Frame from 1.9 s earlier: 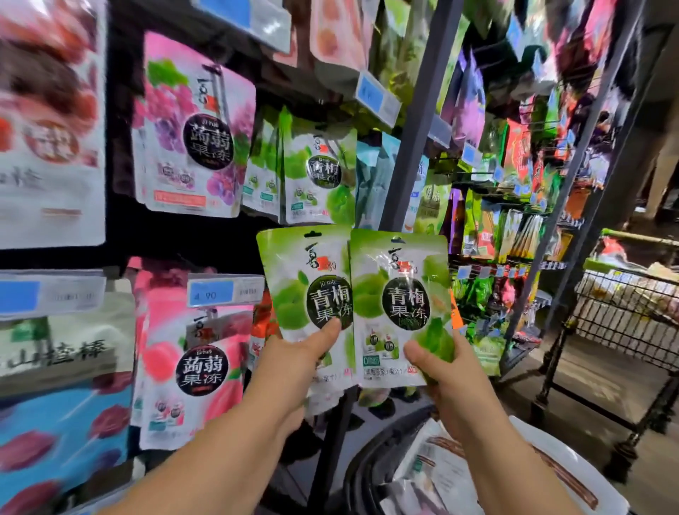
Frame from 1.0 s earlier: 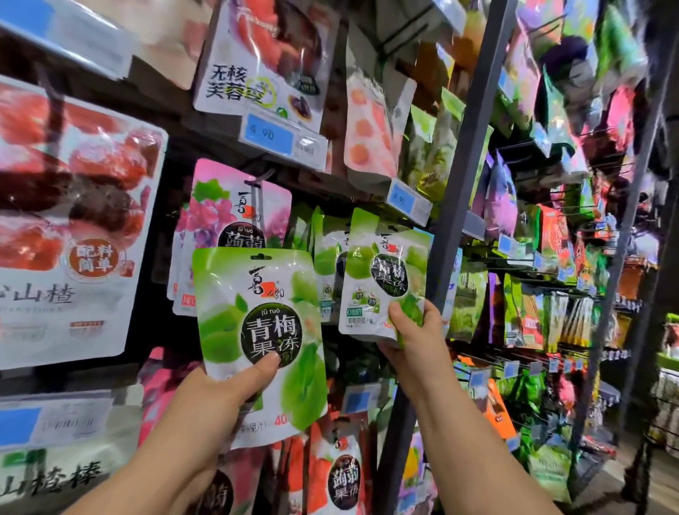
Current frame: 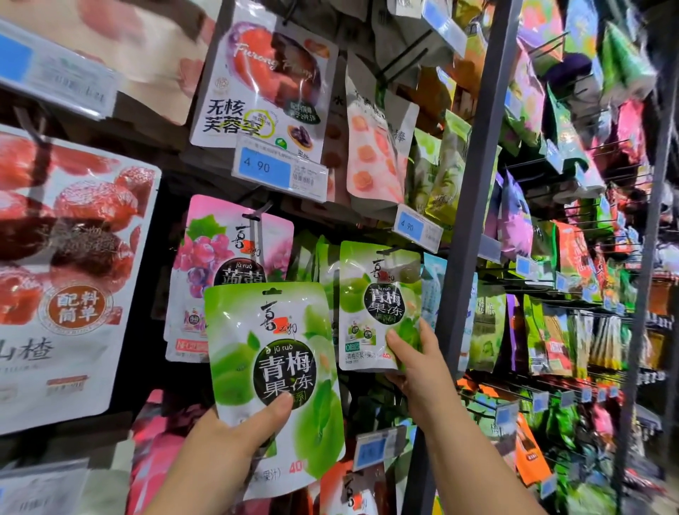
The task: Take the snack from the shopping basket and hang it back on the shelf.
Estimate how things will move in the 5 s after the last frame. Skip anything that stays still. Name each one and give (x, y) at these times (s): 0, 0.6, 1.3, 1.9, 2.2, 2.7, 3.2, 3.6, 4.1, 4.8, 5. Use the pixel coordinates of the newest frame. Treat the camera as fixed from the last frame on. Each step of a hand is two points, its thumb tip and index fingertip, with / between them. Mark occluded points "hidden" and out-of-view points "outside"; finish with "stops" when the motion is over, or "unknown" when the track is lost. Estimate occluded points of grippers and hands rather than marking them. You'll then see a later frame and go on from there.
green plum jelly pouch: (380, 307) (400, 292) hidden hidden hidden hidden hidden hidden hidden hidden hidden
green plum jelly pouch: (276, 384) (345, 339) (406, 317) (391, 307) (379, 306) (366, 306) (352, 303) (354, 302) (357, 300) hidden hidden
left hand: (296, 394)/(288, 399) (358, 346)/(351, 354) (398, 301)/(358, 288) (388, 301)/(349, 283) (374, 305)/(353, 259) (354, 304)/(342, 270) (337, 302)/(326, 273) (339, 304)/(326, 274) (357, 350)/(338, 316) outside outside
right hand: (382, 325)/(408, 310) (407, 342)/(380, 360) (419, 347)/(443, 320) (405, 330)/(423, 304) (393, 325)/(404, 298) (368, 330)/(389, 299) (353, 330)/(361, 313) (364, 327)/(381, 300) (395, 361)/(392, 334) outside outside

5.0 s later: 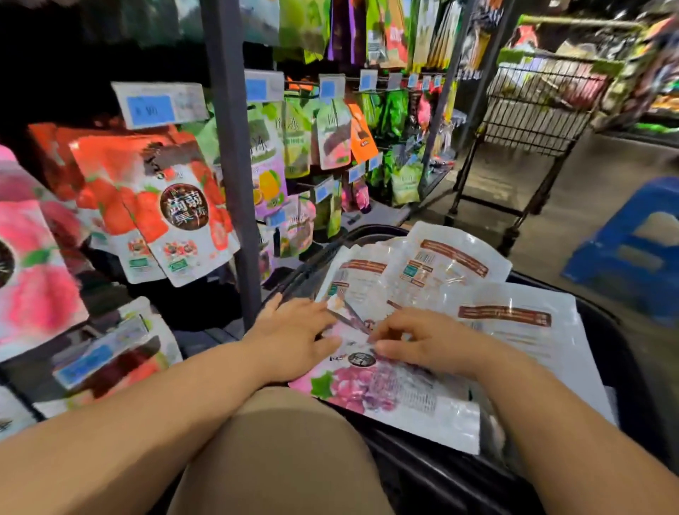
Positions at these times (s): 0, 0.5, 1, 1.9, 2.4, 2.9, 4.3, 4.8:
pink grape jelly pouch: (387, 391) (387, 391) (362, 378) (400, 296) (373, 286) (274, 243) (312, 263) (318, 269)
pink grape jelly pouch: hidden hidden hidden hidden (394, 370) (394, 370) (392, 251) (350, 244)
left hand: (340, 333)/(340, 316) (339, 337)/(337, 324) (338, 335)/(335, 320) (342, 292)/(343, 280) (363, 294)/(355, 274) (297, 265)/(270, 243) (324, 287)/(296, 262) (330, 291)/(305, 265)
right hand: (374, 348)/(370, 346) (376, 429)/(362, 349) (366, 444)/(333, 338) (420, 268)/(389, 279) (370, 293)/(375, 284) (352, 271)/(350, 272) (451, 210)/(446, 229) (398, 231)/(372, 260)

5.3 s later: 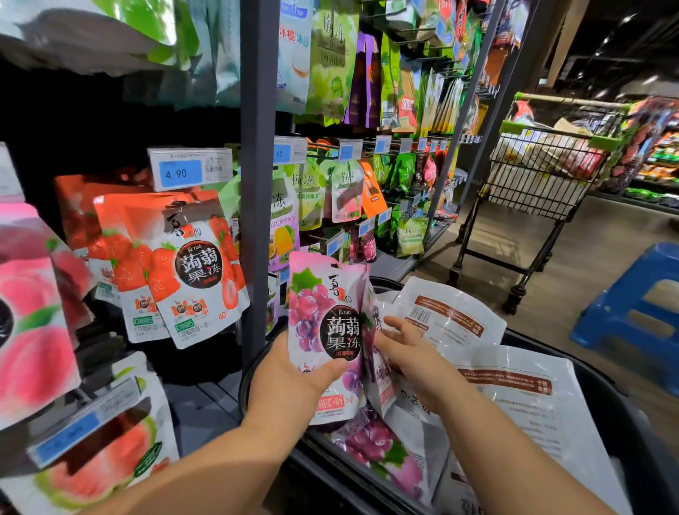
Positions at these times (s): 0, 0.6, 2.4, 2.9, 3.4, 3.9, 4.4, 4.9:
pink grape jelly pouch: (328, 336) (314, 325) outside hidden hidden hidden hidden hidden
pink grape jelly pouch: (378, 356) (374, 338) outside hidden hidden hidden outside hidden
left hand: (345, 363)/(319, 330) (338, 355)/(318, 326) outside unknown
right hand: (367, 335)/(378, 319) (354, 332)/(387, 319) outside/(89, 43) outside outside outside outside unknown

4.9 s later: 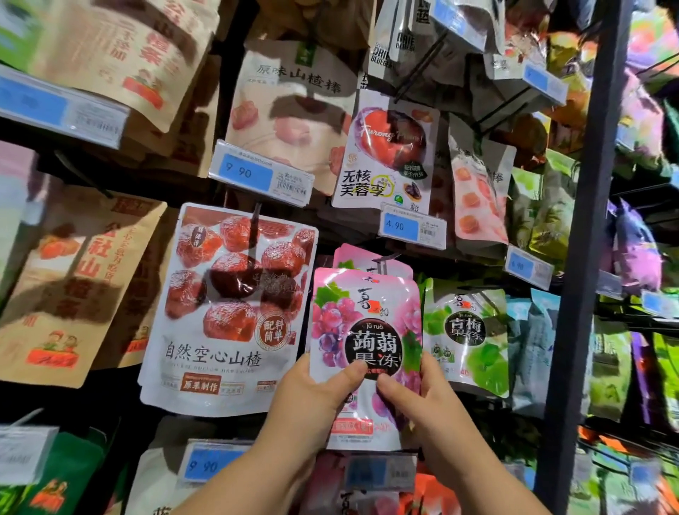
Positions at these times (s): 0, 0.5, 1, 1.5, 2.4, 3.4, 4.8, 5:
pink grape jelly pouch: (366, 356) (402, 318) (387, 317) (374, 317) (364, 312) hidden hidden hidden
left hand: (364, 370)/(358, 359) (400, 324)/(389, 319) (390, 317)/(368, 309) (367, 322)/(344, 280) (367, 351)/(352, 313) outside outside outside
right hand: (373, 380)/(381, 347) (407, 340)/(417, 318) (396, 332)/(420, 303) (375, 337)/(397, 299) (385, 360)/(398, 319) outside outside outside

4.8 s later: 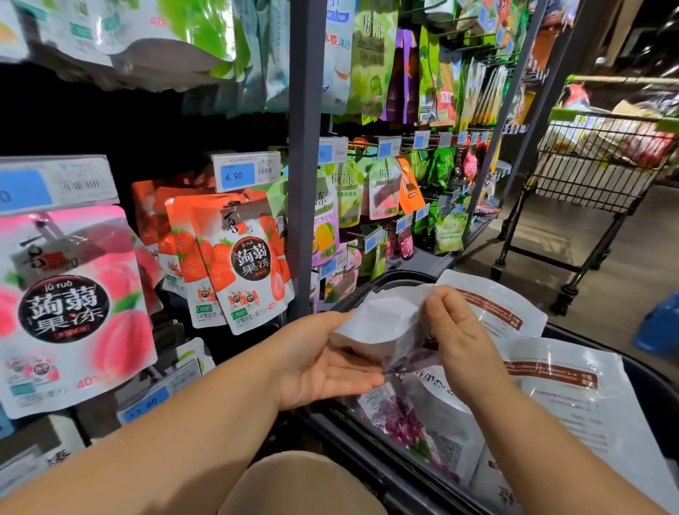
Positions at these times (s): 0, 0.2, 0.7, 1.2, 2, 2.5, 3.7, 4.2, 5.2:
pink grape jelly pouch: (384, 327) (390, 326) (400, 329) (399, 306) (279, 299) (295, 307) (323, 303) (324, 305) (306, 313)
pink grape jelly pouch: (403, 425) (403, 425) (403, 425) (403, 425) (395, 412) (396, 397) (416, 387) (416, 388) (384, 365)
left hand: (360, 315)/(380, 349) (367, 317)/(381, 341) (381, 326)/(379, 304) (377, 357)/(383, 293) (313, 324)/(296, 311) (325, 330)/(308, 313) (355, 324)/(347, 313) (353, 309)/(348, 304) (340, 302)/(344, 312)
right hand: (423, 292)/(410, 310) (456, 288)/(410, 310) (448, 288)/(399, 309) (402, 327)/(434, 289) (385, 373)/(390, 367) (382, 341)/(394, 358) (422, 299)/(424, 315) (426, 291)/(415, 294) (454, 360)/(458, 351)

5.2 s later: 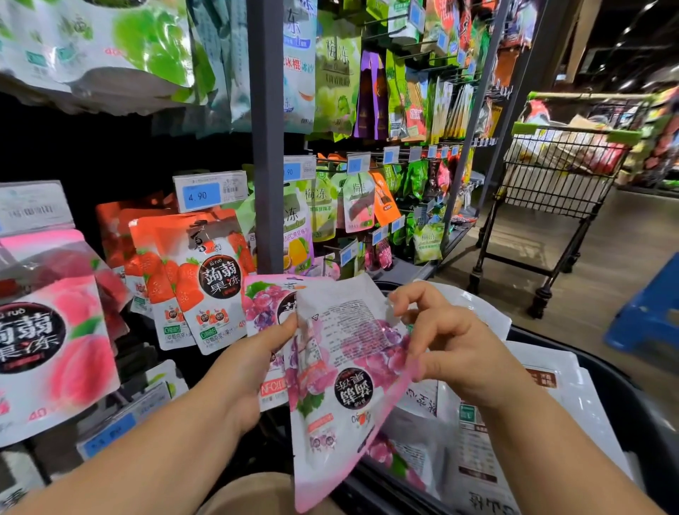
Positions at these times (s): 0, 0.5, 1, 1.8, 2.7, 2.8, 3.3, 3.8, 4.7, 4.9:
pink grape jelly pouch: (273, 329) (272, 325) (319, 337) (335, 352) (171, 213) (111, 192) outside outside outside outside
pink grape jelly pouch: (345, 377) (346, 363) (429, 364) (383, 372) (221, 227) (173, 198) outside outside hidden outside
left hand: (306, 316)/(311, 326) (301, 311)/(305, 330) (335, 326)/(325, 315) (364, 370)/(354, 353) (193, 214)/(209, 228) (156, 186)/(172, 202) outside/(42, 134) outside/(28, 141) outside outside
right hand: (403, 368)/(409, 360) (414, 306)/(404, 321) (452, 274)/(448, 300) (424, 310)/(422, 307) (236, 242)/(265, 220) (221, 231)/(238, 194) (51, 173)/(92, 165) (68, 98)/(73, 114) outside outside

